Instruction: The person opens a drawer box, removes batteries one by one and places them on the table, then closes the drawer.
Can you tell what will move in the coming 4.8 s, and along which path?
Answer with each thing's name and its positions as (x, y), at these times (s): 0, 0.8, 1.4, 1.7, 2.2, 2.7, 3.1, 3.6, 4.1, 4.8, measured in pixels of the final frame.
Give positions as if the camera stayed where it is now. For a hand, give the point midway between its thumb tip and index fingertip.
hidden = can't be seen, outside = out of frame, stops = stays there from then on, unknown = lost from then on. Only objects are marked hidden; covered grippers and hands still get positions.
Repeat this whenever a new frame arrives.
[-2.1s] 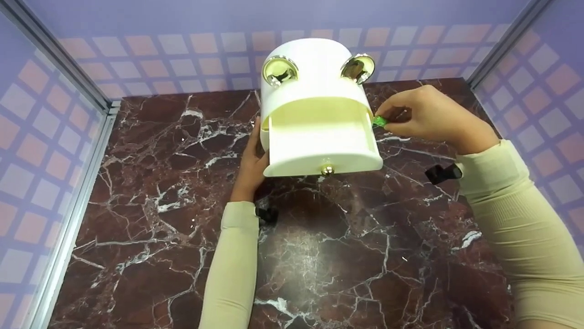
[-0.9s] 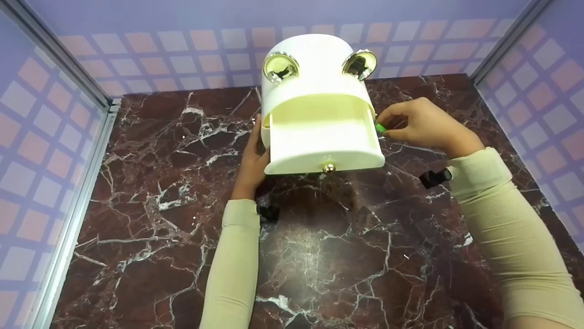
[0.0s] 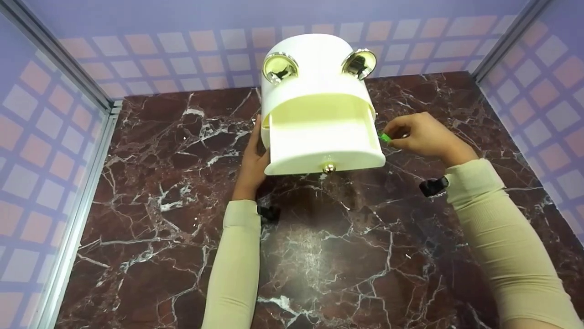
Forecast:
green battery: (385, 139) (384, 142) (385, 145) (385, 146) (385, 150) (385, 152) (385, 152) (385, 153) (386, 155) hidden
right hand: (382, 137) (380, 141) (381, 143) (380, 145) (382, 149) stops

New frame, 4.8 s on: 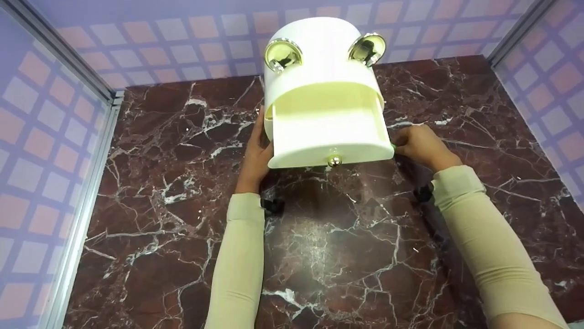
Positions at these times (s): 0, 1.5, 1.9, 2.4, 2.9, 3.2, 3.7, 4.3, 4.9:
right hand: (390, 144) (392, 136) (394, 132) (397, 128) (394, 129) (396, 128) (396, 133) (387, 140) (382, 144)

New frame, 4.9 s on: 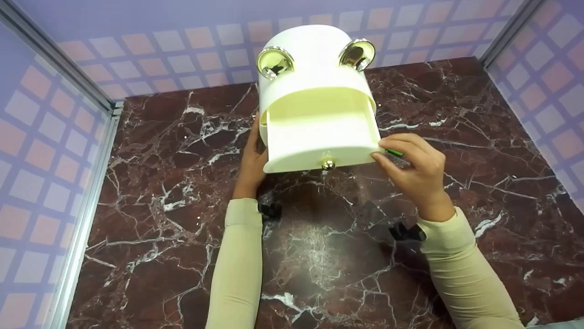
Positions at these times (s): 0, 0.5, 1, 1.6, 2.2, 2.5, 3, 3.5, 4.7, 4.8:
white drawer with arched front and gold knob: (323, 144) (323, 141) (322, 135) (319, 126) (318, 114) (318, 109) (317, 107) stops
right hand: (374, 146) (374, 142) (373, 132) (367, 119) (363, 105) (362, 99) (361, 97) (360, 96) (366, 101) (365, 101)

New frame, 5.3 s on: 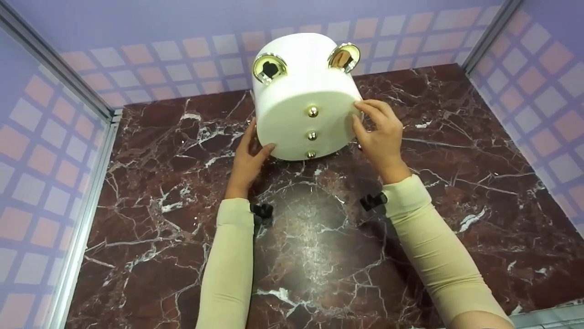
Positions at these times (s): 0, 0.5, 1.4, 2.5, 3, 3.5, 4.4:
white rectangular drawer with gold knob: (310, 133) (310, 133) (314, 132) (313, 134) (314, 135) (315, 139) (318, 148)
left hand: (261, 127) (258, 100) (274, 82) (277, 84) unknown
right hand: (351, 106) (335, 121) (308, 131) (306, 132) (307, 137) (310, 144) (313, 159)

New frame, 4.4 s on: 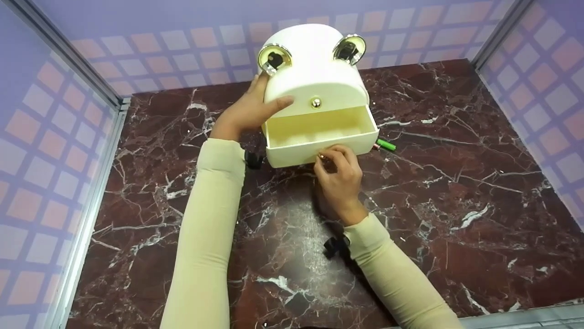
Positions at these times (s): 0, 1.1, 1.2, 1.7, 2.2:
right hand: (316, 151) (318, 163) (318, 163) (323, 159) (336, 135)

